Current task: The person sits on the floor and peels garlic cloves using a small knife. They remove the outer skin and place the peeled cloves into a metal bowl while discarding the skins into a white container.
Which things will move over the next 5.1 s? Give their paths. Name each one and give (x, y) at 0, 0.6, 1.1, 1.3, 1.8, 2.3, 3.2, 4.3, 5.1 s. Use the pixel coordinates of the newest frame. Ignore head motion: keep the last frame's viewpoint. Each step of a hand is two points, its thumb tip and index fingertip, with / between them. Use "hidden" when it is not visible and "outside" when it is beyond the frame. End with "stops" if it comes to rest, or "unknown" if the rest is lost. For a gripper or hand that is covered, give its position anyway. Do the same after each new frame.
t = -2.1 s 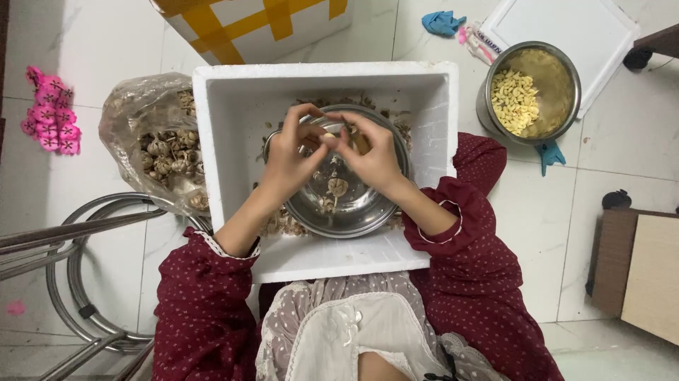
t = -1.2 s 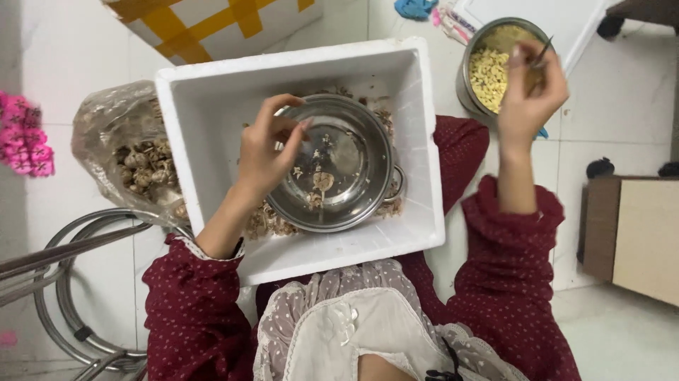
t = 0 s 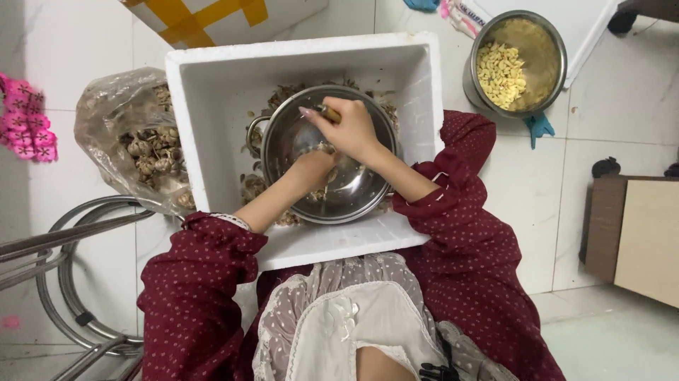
small wooden-handled knife: (326, 111) (345, 101) (340, 111) (336, 112) (345, 104) (343, 104) (355, 96) (328, 117) (313, 107)
garlic bulb: (332, 158) (318, 121) (318, 112) (316, 116) (319, 120) (319, 121) (333, 120) (322, 163) (322, 163)
garlic clove with brown skin: hidden hidden hidden hidden hidden hidden hidden (281, 80) (299, 96)
left hand: (324, 173)/(333, 158) (322, 131)/(316, 120) (320, 125)/(310, 93) (318, 127)/(312, 110) (327, 129)/(321, 123) (323, 130)/(317, 126) (322, 135)/(324, 132) (285, 87)/(281, 66) (297, 104)/(298, 91)
right hand: (308, 112)/(330, 125) (329, 96)/(336, 93) (321, 111)/(324, 101) (316, 118)/(321, 104) (324, 103)/(332, 117) (320, 104)/(329, 119) (333, 93)/(335, 112) (327, 126)/(327, 112) (321, 110)/(303, 87)

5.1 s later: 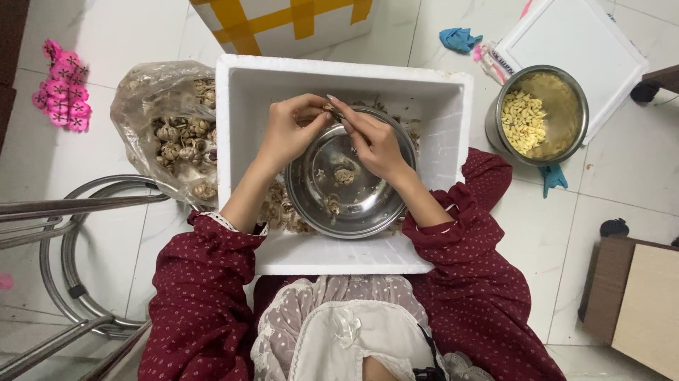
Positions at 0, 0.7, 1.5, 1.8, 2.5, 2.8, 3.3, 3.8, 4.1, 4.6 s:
small wooden-handled knife: (342, 120) (338, 118) (339, 116) (343, 121) (343, 122) (346, 124) (340, 127) (341, 127) (358, 134) (348, 132)
garlic clove with brown skin: (329, 108) (331, 114) (336, 116) (340, 116) (339, 121) (339, 116) stops
left hand: (326, 115)/(329, 103) (325, 121)/(331, 112) (335, 122)/(335, 119) (337, 122)/(336, 119) (333, 125)/(336, 122) (335, 120)/(336, 118) (333, 123)/(341, 110) stops
right hand: (348, 124)/(336, 100) (346, 123)/(332, 103) (349, 125)/(338, 107) (353, 120)/(339, 107) (352, 119)/(338, 109) (358, 117)/(341, 107) (341, 123)/(330, 110) (343, 124)/(334, 105) (347, 125)/(348, 109) (349, 122)/(335, 116)

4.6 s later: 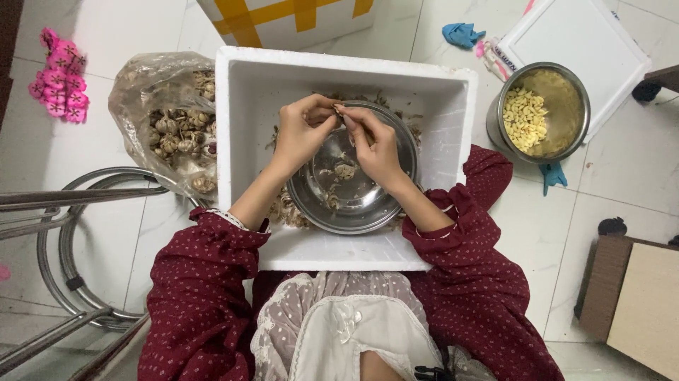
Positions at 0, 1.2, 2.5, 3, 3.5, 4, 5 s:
small wooden-handled knife: (349, 127) (349, 122) (371, 118) (351, 124) (354, 130) (365, 120) (351, 126)
left hand: (334, 118)/(340, 101) (346, 108)/(341, 101) (334, 94)/(342, 96) (338, 107)/(335, 98) (341, 113)/(336, 103) (334, 99)/(340, 90) (333, 102)/(338, 93)
right hand: (350, 117)/(336, 110) (357, 113)/(351, 113) (383, 109)/(370, 95) (358, 121)/(349, 94) (359, 120)/(347, 100) (368, 115)/(361, 88) (352, 121)/(342, 100)

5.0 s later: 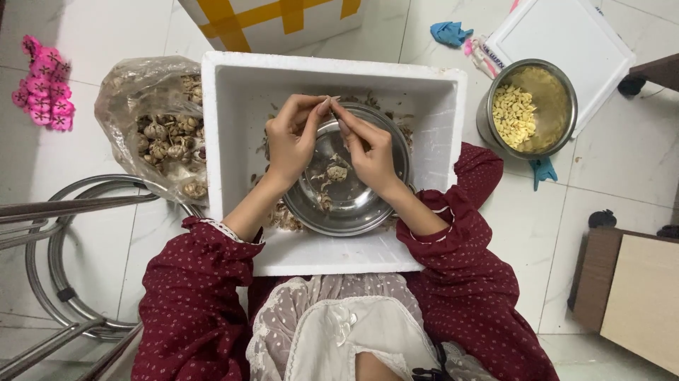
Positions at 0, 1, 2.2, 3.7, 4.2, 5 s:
left hand: (322, 104)/(327, 95) (323, 105)/(329, 100) (324, 107)/(328, 96) (325, 106)/(333, 114) (329, 112)/(339, 118) (334, 116)/(335, 118)

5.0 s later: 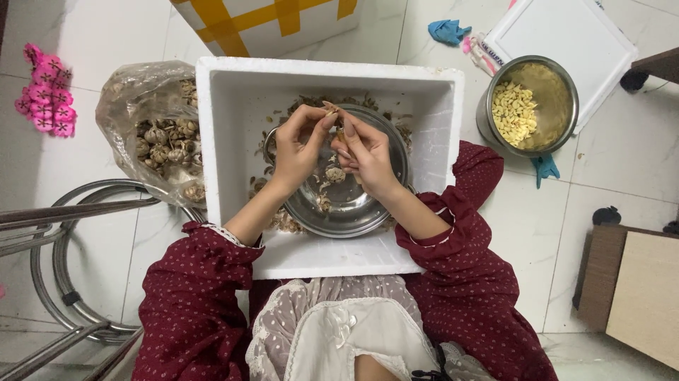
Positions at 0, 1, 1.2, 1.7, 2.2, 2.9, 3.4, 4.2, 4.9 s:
garlic clove with brown skin: (332, 110) (330, 111) (329, 110) (332, 108) (331, 112) (333, 113) (336, 113) (334, 119) (318, 109)
left hand: (332, 117)/(333, 118) (329, 115)/(332, 116) (331, 115)/(336, 123) (328, 113)/(335, 125) (329, 116)/(338, 130) (333, 118)/(337, 125) (334, 119)/(338, 124) (331, 126)/(337, 128) (312, 107)/(328, 107)

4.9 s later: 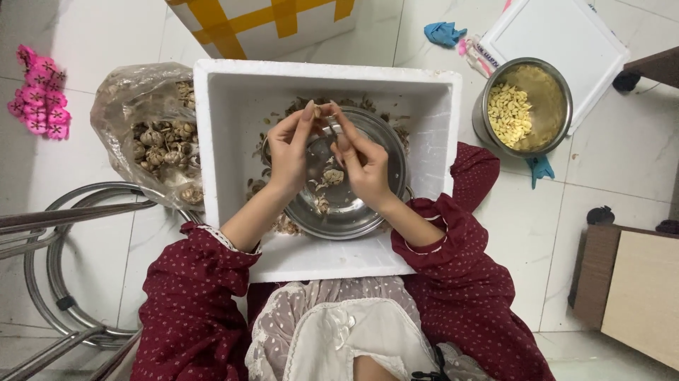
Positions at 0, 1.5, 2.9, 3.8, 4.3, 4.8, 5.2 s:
small wooden-handled knife: (336, 141) (334, 145) (332, 146) (332, 142) (329, 149) stops
left hand: (311, 109)/(327, 109) (318, 119)/(329, 118) (313, 117)/(324, 110) (315, 111)/(321, 113) (310, 112)/(317, 121) stops
right hand: (341, 135)/(336, 104) (342, 137)/(329, 117) (338, 136)/(325, 119) (338, 132)/(327, 114) (332, 139)/(323, 113) (331, 143)/(321, 118) (333, 141)/(323, 119)

